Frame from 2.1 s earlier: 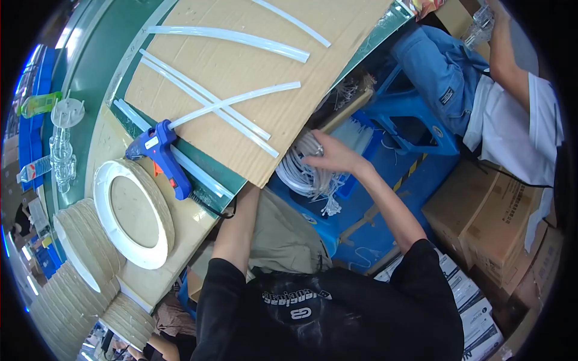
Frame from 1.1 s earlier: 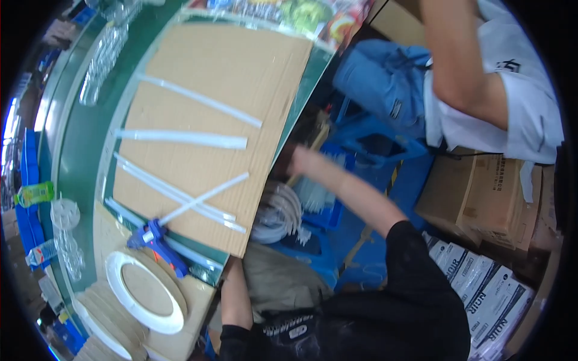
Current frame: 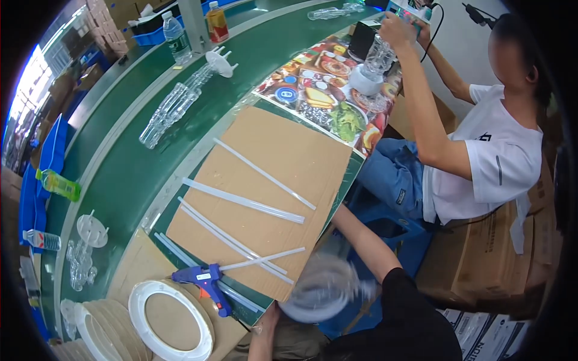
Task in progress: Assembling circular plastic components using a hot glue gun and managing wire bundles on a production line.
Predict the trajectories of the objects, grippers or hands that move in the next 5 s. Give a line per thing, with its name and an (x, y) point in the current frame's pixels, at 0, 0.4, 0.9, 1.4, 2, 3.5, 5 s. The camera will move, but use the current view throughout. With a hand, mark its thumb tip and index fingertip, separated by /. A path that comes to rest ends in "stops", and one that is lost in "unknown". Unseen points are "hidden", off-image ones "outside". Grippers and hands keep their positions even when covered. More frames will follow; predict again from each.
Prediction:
bundle of curved light strips with white wires: (312, 294) (320, 308) (313, 314) (352, 300) (377, 291) (258, 151) (300, 140)
bunch of translucent glue sticks: (233, 242) (233, 242) (233, 242) (233, 242) (233, 242) (233, 242) (208, 253)

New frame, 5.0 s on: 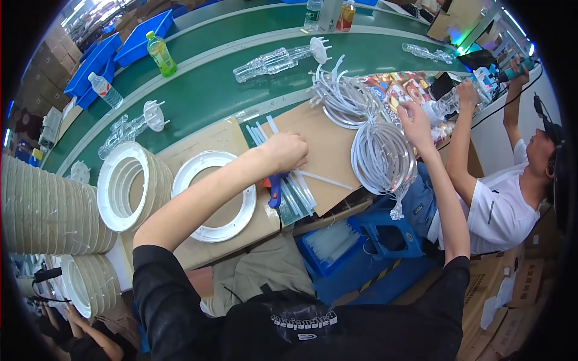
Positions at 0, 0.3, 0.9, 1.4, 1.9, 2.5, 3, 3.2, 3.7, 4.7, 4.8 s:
blue hot glue gun: (275, 182) (272, 174) (273, 178) (279, 182) (281, 183) (276, 187) (288, 179) (292, 181) (296, 180) stops
bunch of translucent glue sticks: (282, 158) (274, 149) (282, 162) (284, 168) (285, 160) (325, 141) (352, 267) (340, 251) (339, 245) hidden hidden
left hand: (297, 162)/(294, 160) (314, 198)/(318, 188) (284, 220)/(285, 217) (273, 204)/(275, 192) (278, 208)/(271, 198) (271, 206)/(264, 192) (277, 199)/(276, 181) (279, 201)/(281, 181) (281, 207)/(287, 192) (308, 234)/(313, 219) (295, 237)/(302, 228)
right hand: (397, 110)/(399, 109) (379, 133)/(379, 124) (314, 189)/(316, 179) (306, 219)/(314, 183) (312, 192)/(317, 182) (344, 196)/(343, 197) (338, 283)/(335, 285) (330, 259)/(331, 262) (313, 277)/(313, 275) (327, 44)/(328, 45) (319, 42)/(322, 43)

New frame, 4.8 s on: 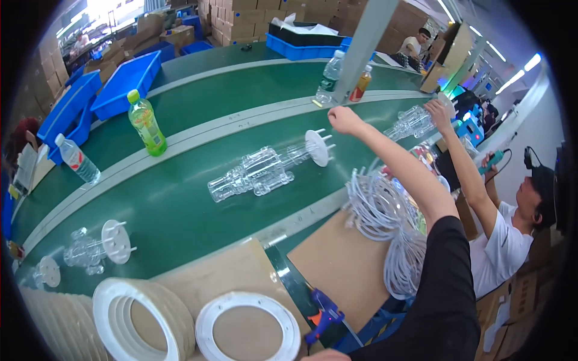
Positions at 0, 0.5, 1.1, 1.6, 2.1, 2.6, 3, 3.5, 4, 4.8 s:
bundle of curved light strips with white wires: (394, 227) (394, 227) (394, 227) (394, 227) (396, 231) (370, 246) (370, 253) (371, 250) (371, 251) (374, 265)
brown cardboard sheet: (343, 266) (343, 266) (343, 266) (343, 266) (343, 266) (364, 261) (367, 268) stops
small blade with yellowish grip: (317, 104) (327, 106) (344, 109) (384, 340) (409, 286) (423, 238) (423, 236) (400, 241) (414, 235) (404, 255)
left hand: outside/(349, 360) (326, 346)/(334, 339) outside (377, 344)/(381, 335) (405, 244)/(420, 225) (382, 237)/(391, 229) (378, 247)/(387, 238) (374, 240)/(379, 233) (375, 242)/(392, 232) (376, 258)/(385, 251)
right hand: (334, 119)/(336, 118) (324, 106)/(329, 103) (354, 109)/(355, 120) (376, 347)/(368, 343) (451, 243)/(439, 247) (417, 240)/(410, 245) (422, 235)/(415, 227) (400, 243)/(396, 237) (415, 234)/(408, 245) (405, 261)/(401, 251)

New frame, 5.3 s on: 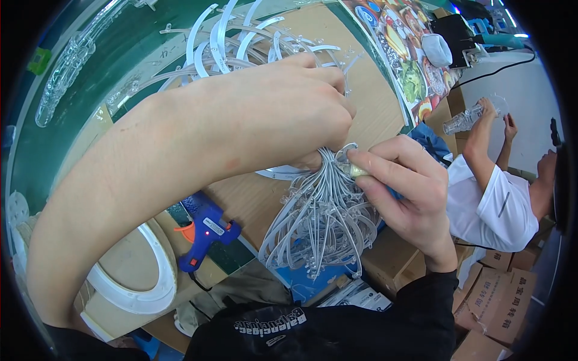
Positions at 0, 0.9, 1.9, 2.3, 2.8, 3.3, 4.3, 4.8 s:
bundle of curved light strips with white wires: (318, 162) (318, 161) (302, 157) (303, 154) (317, 162) (318, 163) (320, 162) (324, 165)
small blade with yellowish grip: (352, 168) (352, 166) (333, 149) (338, 148) (347, 156) (356, 165) (349, 160) (346, 166)
left hand: (295, 158)/(315, 144) (299, 149)/(311, 136) (295, 144)/(310, 126) (293, 143)/(310, 125) (306, 156)/(320, 141) (311, 150)/(326, 134) (311, 150)/(324, 137) (306, 154)/(321, 142)
right hand: (366, 178)/(355, 153) (360, 179)/(361, 155) (337, 159)/(346, 147) (334, 152)/(338, 149) (425, 84)/(407, 102) (356, 169)/(357, 167) (354, 166)/(363, 175) (349, 171)/(357, 178)

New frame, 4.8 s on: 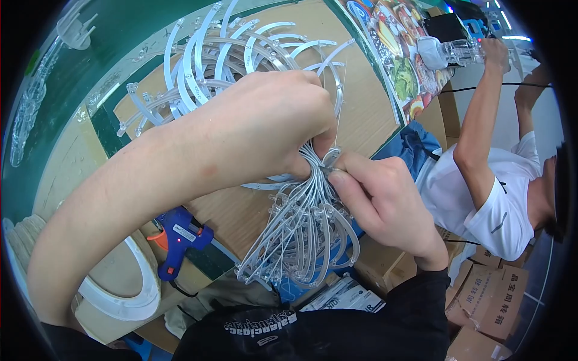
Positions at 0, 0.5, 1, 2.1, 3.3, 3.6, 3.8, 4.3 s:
bundle of curved light strips with white wires: (307, 171) (307, 175) (304, 174) (270, 142) (244, 88) (252, 84) (278, 106) (277, 118)
brown cardboard sheet: (242, 194) (242, 194) (242, 194) (242, 194) (232, 97) (230, 107) (263, 104) (282, 83)
small blade with yellowish grip: (331, 170) (330, 169) (356, 175) (360, 147) hidden hidden (399, 118) (387, 192)
left hand: (289, 158)/(305, 145) (290, 160)/(306, 147) (289, 165)/(305, 152) (281, 117)/(299, 106) (227, 52)/(227, 50) (216, 69)/(240, 41) (226, 83)/(265, 23) (349, 183)/(364, 173)
right hand: (335, 176)/(343, 182) (333, 177)/(339, 179) (352, 183)/(357, 189) (365, 153)/(348, 162) (364, 117)/(344, 107) (378, 105)/(367, 105) (401, 124)/(386, 122) (391, 197)/(372, 198)

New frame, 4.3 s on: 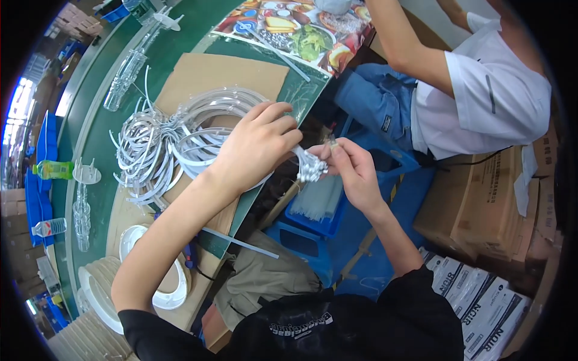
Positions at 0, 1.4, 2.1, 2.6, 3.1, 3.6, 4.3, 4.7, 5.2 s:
bundle of curved light strips with white wires: (199, 143) (211, 132) (213, 130) (215, 131) (223, 127) (215, 123) (210, 123) (213, 117) (218, 114)
small blade with yellowish grip: (331, 143) (311, 170) (312, 174) (306, 176) (303, 174) (305, 160) (305, 167) (299, 165) (297, 164)
left hand: (287, 153)/(292, 139) (282, 165)/(284, 162) (283, 167)/(283, 163) (282, 166)/(284, 163) (285, 163)/(284, 163) (282, 156)/(286, 151) (272, 165)/(276, 157) (272, 157)/(278, 152) (280, 159)/(282, 154)
right hand: (336, 144)/(323, 154) (316, 165)/(316, 178) (317, 166)/(328, 182) (311, 169)/(317, 185) (306, 170)/(306, 184) (311, 153)/(307, 174) (313, 160)/(311, 174) (306, 162)/(306, 173) (302, 161)/(303, 180)

